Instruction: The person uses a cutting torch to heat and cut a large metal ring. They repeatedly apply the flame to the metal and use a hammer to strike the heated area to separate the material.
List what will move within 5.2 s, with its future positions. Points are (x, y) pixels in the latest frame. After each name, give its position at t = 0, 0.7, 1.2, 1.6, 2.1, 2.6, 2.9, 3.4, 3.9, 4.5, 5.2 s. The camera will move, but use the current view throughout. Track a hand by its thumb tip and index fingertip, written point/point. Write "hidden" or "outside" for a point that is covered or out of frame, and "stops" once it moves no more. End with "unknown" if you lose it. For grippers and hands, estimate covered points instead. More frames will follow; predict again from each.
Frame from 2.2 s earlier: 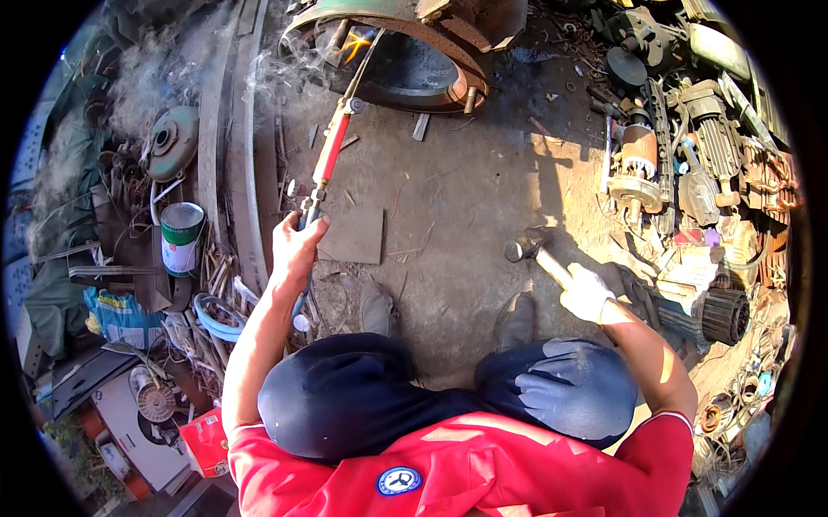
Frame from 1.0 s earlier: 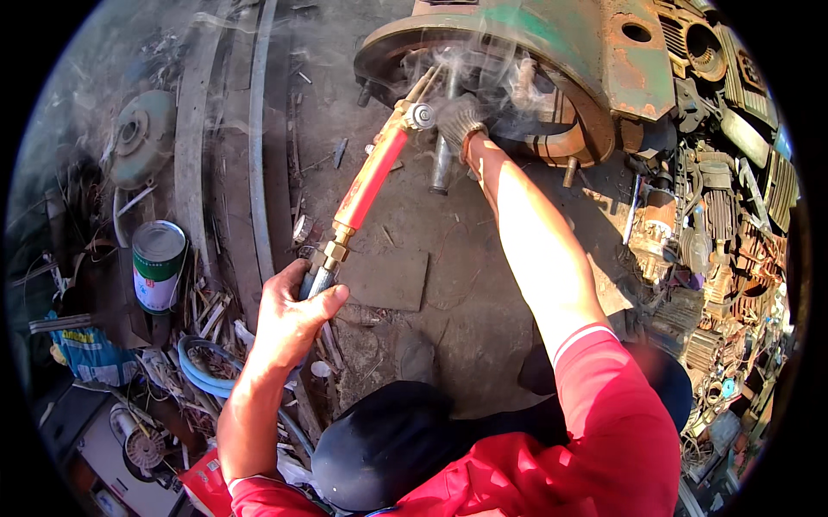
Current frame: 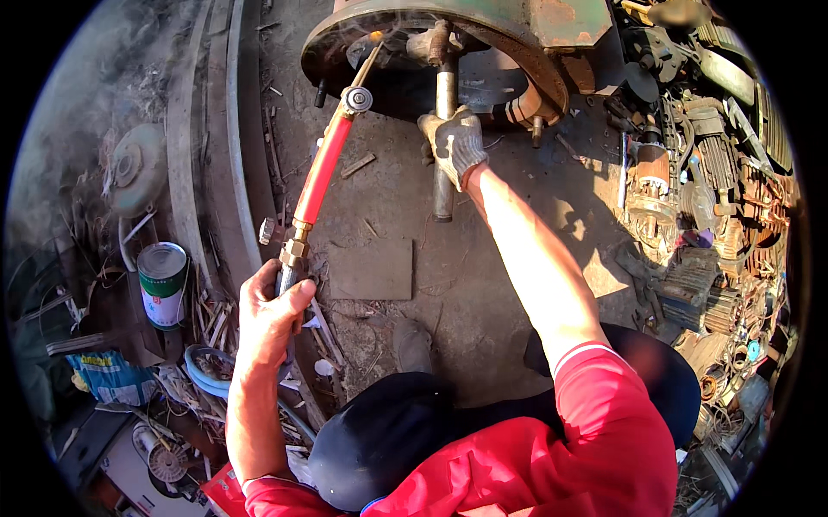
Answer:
cutting torch with red handle: (325, 171) (318, 166) (315, 170) (318, 176) (335, 188) (336, 179) (342, 187) (345, 176) (344, 188) (390, 205) (401, 204)
hammer with steel handle: (445, 121) (449, 106) (436, 102) (445, 139) (430, 138) (431, 116) (442, 120) (432, 135) (440, 113) (452, 233) (376, 261)
blue twin gas hose: (204, 381) (200, 384) (196, 384) (203, 369) (209, 380) (212, 393) (218, 393) (222, 397) (230, 390) (243, 384) (279, 380)
left hand: (313, 283)/(298, 284) (308, 275)/(294, 279) (310, 277)/(298, 276) (309, 287)/(297, 287) (329, 297)/(314, 294) (334, 288)/(322, 284) (342, 296)/(327, 290) (347, 289)/(331, 289) (353, 298)/(341, 303) (388, 305)/(368, 314) (421, 290)/(405, 290)
right hand: (422, 122)/(432, 126) (423, 97)/(438, 100) (417, 87)/(425, 95) (421, 135)/(434, 137) (423, 140)/(436, 143) (424, 92)/(432, 97) (437, 103)/(444, 107) (426, 128)/(438, 133) (436, 111)/(441, 122) (456, 244)/(468, 238) (398, 215)/(397, 215)

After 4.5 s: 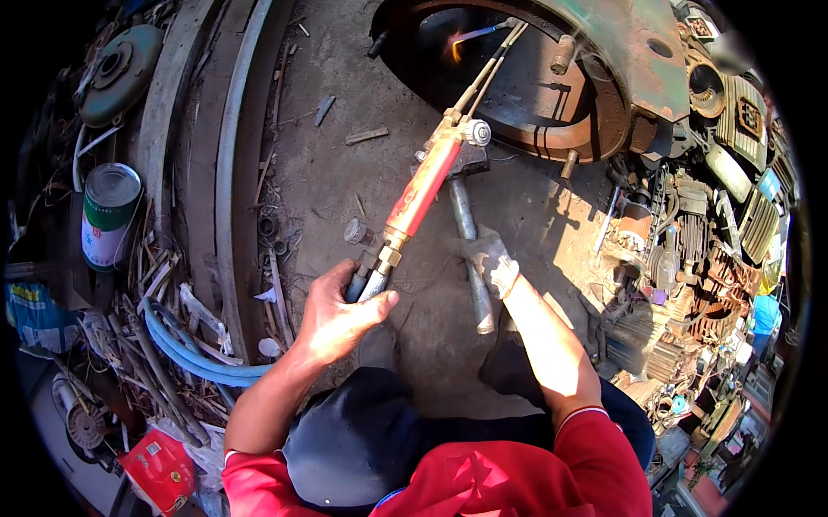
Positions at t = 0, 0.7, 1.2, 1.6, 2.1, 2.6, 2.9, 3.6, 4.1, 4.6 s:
cutting torch with red handle: (424, 185) (432, 188) (454, 204) (444, 222) (317, 292) (318, 176) (324, 133) (308, 174) (373, 304) (419, 232)
hammer with steel handle: (467, 233) (484, 240) (495, 245) stops
blue twin gas hose: (197, 364) (226, 356) (251, 343) (247, 339) (204, 364) (209, 304) (216, 289) (201, 336) (215, 402) (217, 378)
left hand: (396, 296)/(362, 300) (422, 284)/(397, 280) (440, 298)/(415, 288) (422, 310)/(406, 296) (318, 372)/(323, 357) (306, 234)/(331, 259) (315, 182)/(338, 208) (336, 265)/(338, 268) (354, 355)/(330, 347) (404, 298)/(377, 295)
right hand: (450, 244)/(460, 240) (429, 199)/(424, 198) (439, 199)/(437, 204) (423, 222)/(426, 220) (291, 328)/(316, 265) (304, 192)/(333, 156) (307, 153)/(332, 120) (277, 207)/(310, 162) (358, 297)/(365, 291) (407, 224)/(417, 215)

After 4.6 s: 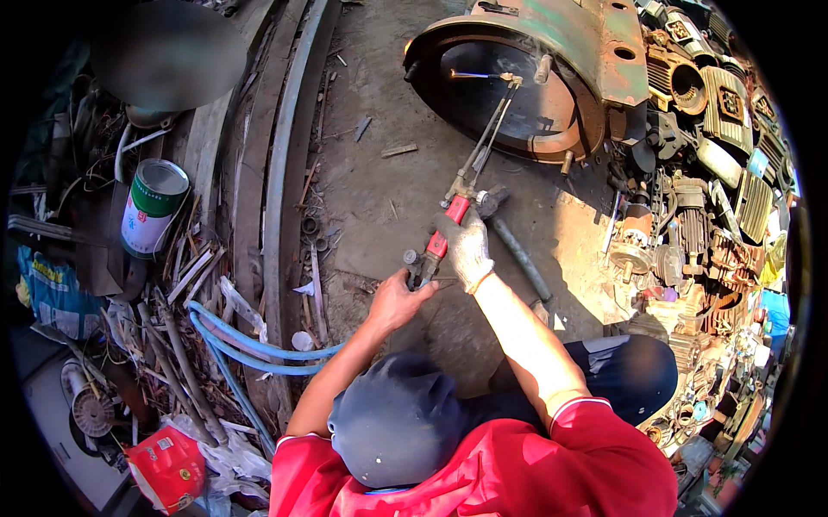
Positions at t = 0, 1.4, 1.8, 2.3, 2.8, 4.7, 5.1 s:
cutting torch with red handle: (448, 225) (453, 206) (463, 217) stops
left hand: (435, 282)/(410, 285) (446, 267)/(421, 271) (449, 277)/(420, 278) (455, 281)/(424, 280) (455, 280)/(423, 280) (444, 256)/(432, 241) (442, 259)/(427, 239)
right hand: (438, 217)/(445, 211) (443, 201)/(447, 198) (453, 196)/(454, 200) (458, 193)/(458, 204) stops

